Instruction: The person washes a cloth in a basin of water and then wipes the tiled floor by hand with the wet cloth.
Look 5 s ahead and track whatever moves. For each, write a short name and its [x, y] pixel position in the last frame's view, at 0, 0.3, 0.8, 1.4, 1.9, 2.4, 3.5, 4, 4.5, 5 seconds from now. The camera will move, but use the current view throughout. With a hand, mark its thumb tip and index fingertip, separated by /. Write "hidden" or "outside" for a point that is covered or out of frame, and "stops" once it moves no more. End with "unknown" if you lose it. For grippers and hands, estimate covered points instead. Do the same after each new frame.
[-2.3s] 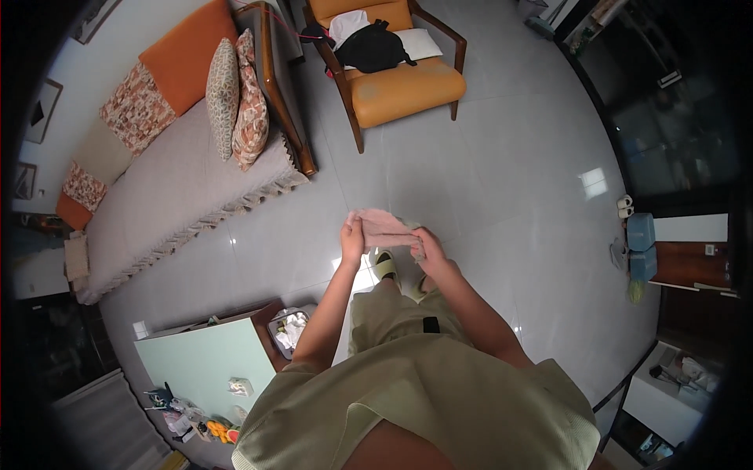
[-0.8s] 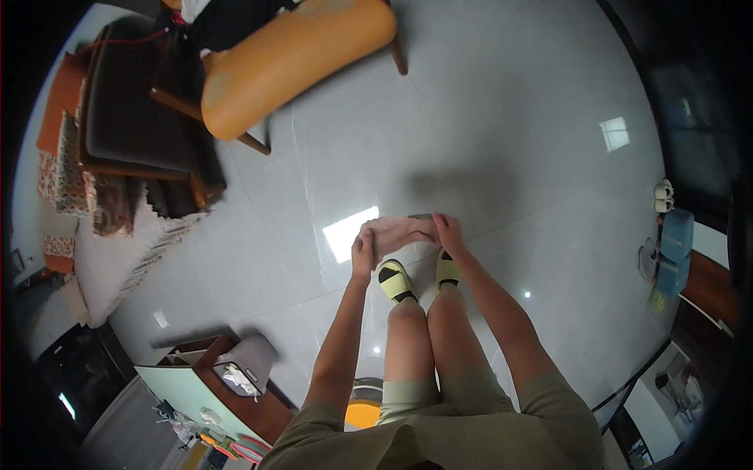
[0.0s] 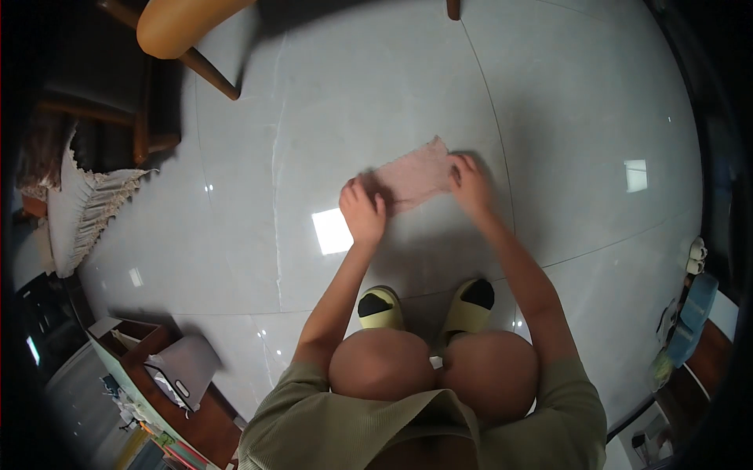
pink cleaning cloth: [409, 177] [415, 171] [359, 214] [480, 168] [321, 156] [408, 101] [511, 210] [466, 75] [528, 197] [527, 131]
left hand: [379, 193]/[360, 175] [413, 202]/[406, 173] [375, 237]/[352, 221] [485, 202]/[472, 172] [350, 172]/[320, 162] [413, 118]/[393, 97] [505, 243]/[507, 216] [466, 104]/[455, 74] [515, 222]/[523, 195] [520, 155]/[520, 126]
right hand: [450, 172]/[454, 153] [416, 179]/[425, 150] [359, 226]/[344, 206] [472, 164]/[473, 139] [315, 157]/[299, 142] [409, 98]/[406, 76] [508, 214]/[517, 191] [464, 69]/[469, 52] [526, 192]/[543, 173] [528, 122]/[539, 109]

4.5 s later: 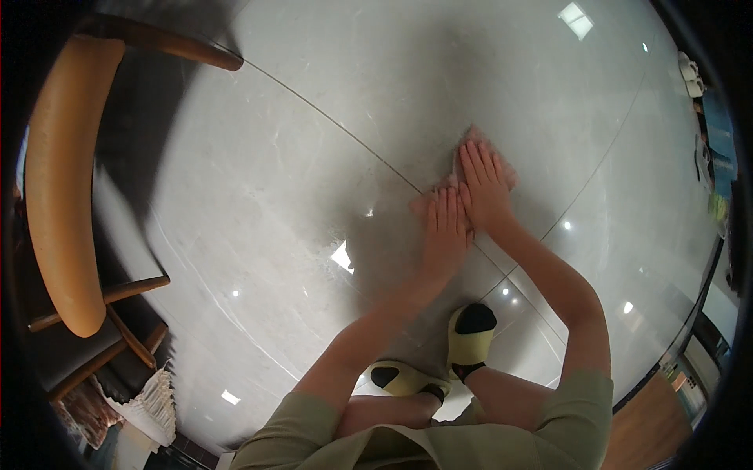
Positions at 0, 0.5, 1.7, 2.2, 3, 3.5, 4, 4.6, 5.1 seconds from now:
pink cleaning cloth: [464, 188] [406, 117] [436, 241] [503, 270] [445, 200] [516, 255] [460, 204] [529, 263] [490, 259]
left hand: [467, 225]/[455, 192] [421, 149]/[393, 120] [435, 272]/[422, 244] [486, 302]/[496, 272] [438, 223]/[422, 194] [517, 283]/[508, 259] [474, 222]/[448, 204] [534, 280]/[521, 263] [504, 272]/[482, 262]
right hand: [458, 182]/[462, 147] [400, 106]/[400, 80] [422, 240]/[427, 212] [499, 267]/[517, 246] [441, 211]/[445, 183] [524, 269]/[521, 245] [462, 204]/[449, 179] [533, 269]/[526, 250] [499, 266]/[489, 246]

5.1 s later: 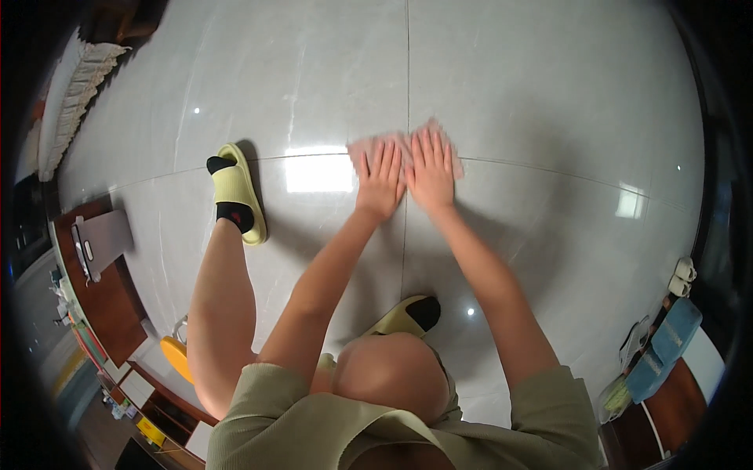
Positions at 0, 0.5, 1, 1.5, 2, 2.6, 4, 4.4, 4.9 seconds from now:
pink cleaning cloth: [406, 154] [409, 186] [403, 193] [392, 225] [387, 144] [506, 222] [529, 212] [540, 151] [536, 258]
left hand: [406, 183]/[397, 151] [398, 218]/[405, 185] [387, 220]/[396, 190] [381, 258]/[389, 227] [394, 180]/[384, 144] [488, 255]/[497, 231] [518, 250]/[522, 218] [534, 193]/[534, 160] [520, 283]/[531, 255]
right hand: [408, 166]/[416, 137] [406, 201]/[416, 174] [398, 209]/[409, 184] [393, 249]/[396, 218] [386, 154]/[382, 116] [502, 226]/[515, 200] [534, 214]/[551, 195] [545, 155]/[558, 135] [537, 258]/[553, 245]

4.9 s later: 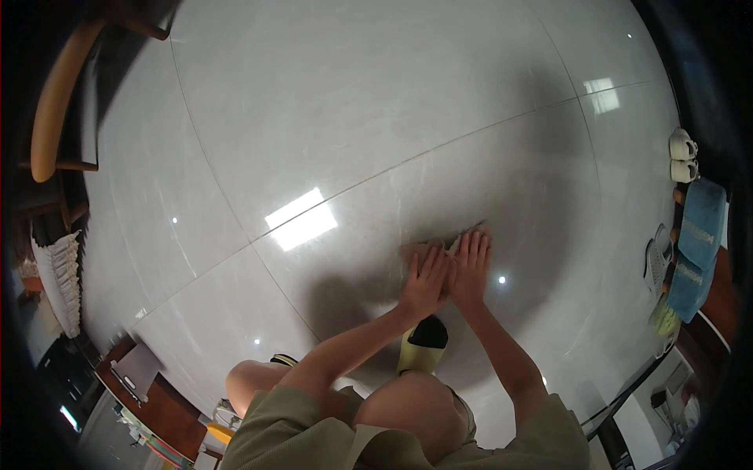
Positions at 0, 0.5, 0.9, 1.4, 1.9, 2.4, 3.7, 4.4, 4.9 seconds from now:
pink cleaning cloth: [448, 255] [360, 122] [471, 136] [428, 245] [315, 198] [302, 296] [287, 294] [375, 292] [323, 285]
left hand: [444, 288]/[441, 254] [380, 161]/[357, 128] [465, 175]/[463, 139] [427, 286]/[421, 254] [361, 229]/[325, 215] [346, 295]/[316, 298] [317, 314]/[286, 299] [397, 320]/[381, 298] [338, 310]/[320, 287]
right hand: [448, 254]/[462, 231] [364, 117]/[370, 86] [476, 132]/[496, 109] [433, 240]/[444, 212] [316, 198]/[302, 173] [294, 300]/[273, 294] [284, 298]/[273, 277] [371, 293]/[355, 276] [325, 292]/[310, 276]

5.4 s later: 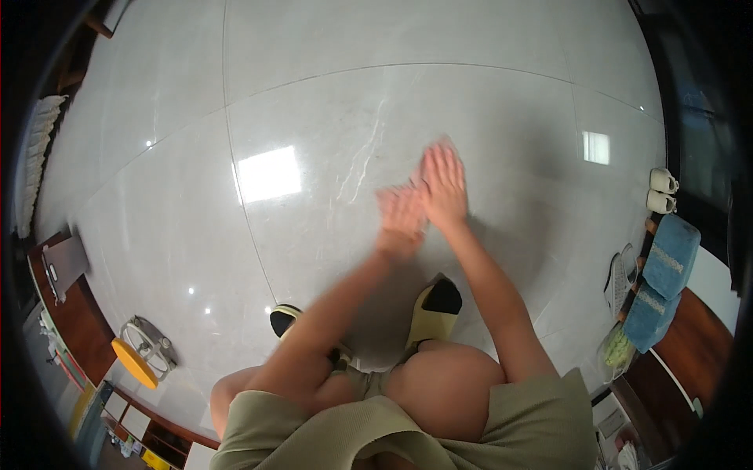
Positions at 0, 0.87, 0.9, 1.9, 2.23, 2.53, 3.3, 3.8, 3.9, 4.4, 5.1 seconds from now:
pink cleaning cloth: [421, 186] [442, 87] [450, 92] [483, 96] [502, 173] [479, 200] [531, 151] [486, 215] [482, 178] [378, 165] [333, 218]
left hand: [422, 228]/[419, 195] [440, 130]/[429, 94] [449, 134]/[440, 97] [469, 136]/[474, 103] [477, 203]/[492, 175] [452, 243]/[466, 215] [520, 176]/[527, 148] [469, 242]/[482, 214] [467, 207]/[474, 175] [388, 199]/[371, 168] [338, 241]/[322, 211]
right hand: [423, 182]/[430, 155] [435, 80]/[452, 57] [449, 84]/[468, 62] [484, 94]/[504, 73] [507, 179]/[529, 164] [484, 199]/[504, 180] [536, 157]/[554, 145] [485, 222]/[500, 203] [482, 185]/[498, 164] [388, 180]/[386, 147] [343, 221]/[328, 192]

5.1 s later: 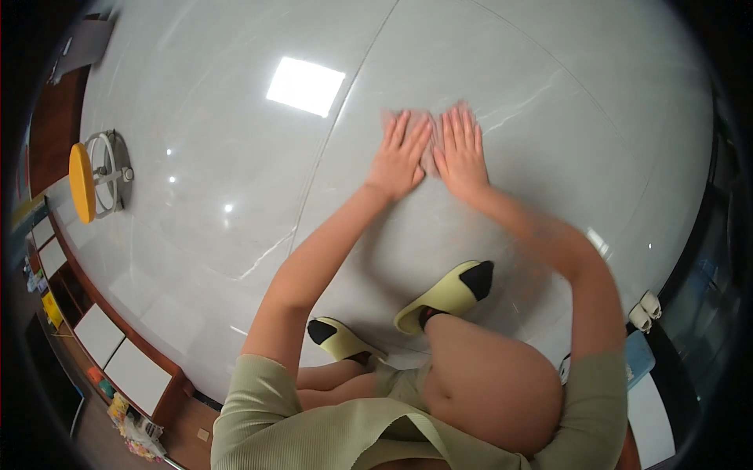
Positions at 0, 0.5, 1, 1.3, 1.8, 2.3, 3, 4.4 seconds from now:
pink cleaning cloth: [432, 140] [353, 182] [349, 164] [311, 108] [351, 245] [331, 175] [436, 259] [481, 212]
left hand: [419, 165]/[428, 126] [359, 216]/[347, 183] [346, 190]/[344, 160] [312, 134]/[292, 109] [350, 273]/[345, 245] [333, 199]/[310, 171] [425, 286]/[426, 259] [469, 250]/[463, 222]
right hand: [436, 150]/[446, 114] [362, 188]/[362, 155] [359, 170]/[364, 137] [312, 106]/[315, 77] [350, 248]/[351, 223] [329, 176]/[345, 146] [432, 264]/[433, 240] [482, 210]/[490, 185]

